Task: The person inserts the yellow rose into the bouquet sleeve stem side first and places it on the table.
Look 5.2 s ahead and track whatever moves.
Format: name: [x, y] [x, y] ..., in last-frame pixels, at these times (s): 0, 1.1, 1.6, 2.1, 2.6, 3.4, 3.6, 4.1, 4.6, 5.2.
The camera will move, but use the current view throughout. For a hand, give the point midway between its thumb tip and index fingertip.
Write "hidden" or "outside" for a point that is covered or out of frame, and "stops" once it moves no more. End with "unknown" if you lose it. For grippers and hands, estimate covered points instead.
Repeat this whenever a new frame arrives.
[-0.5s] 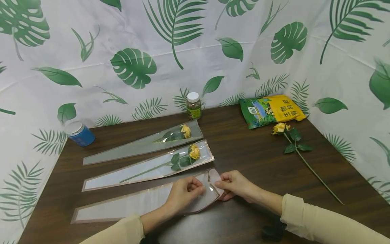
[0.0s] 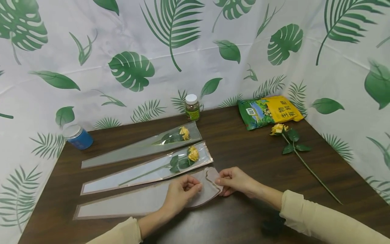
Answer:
yellow rose with stem and leaves: [294, 148] [290, 149] [268, 144] [259, 125] [256, 130] [229, 151] [225, 150] [226, 155] [221, 160] [214, 165]
left hand: [203, 186] [204, 189] [204, 189] [204, 185] [205, 182] [206, 175] [206, 177] [205, 177] [205, 175] [206, 171]
right hand: [218, 182] [291, 158] [268, 151] [254, 134] [246, 138] [218, 161] [217, 162] [226, 149] [223, 156] [215, 162]

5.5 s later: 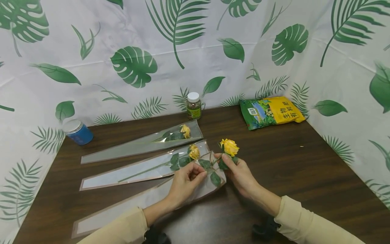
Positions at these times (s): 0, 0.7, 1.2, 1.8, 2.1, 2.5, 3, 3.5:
yellow rose with stem and leaves: [216, 162] [215, 163] [211, 170] [205, 178] [198, 183] [193, 191] [188, 185] [184, 197]
clear bouquet sleeve with pink border: [151, 199] [151, 198] [151, 195] [151, 194] [149, 195] [148, 196] [145, 196] [138, 208]
left hand: [206, 173] [206, 173] [205, 170] [205, 171] [205, 173] [205, 177] [196, 182] [187, 197]
right hand: [221, 154] [232, 150] [225, 158] [222, 165] [217, 173] [215, 181] [220, 188] [225, 199]

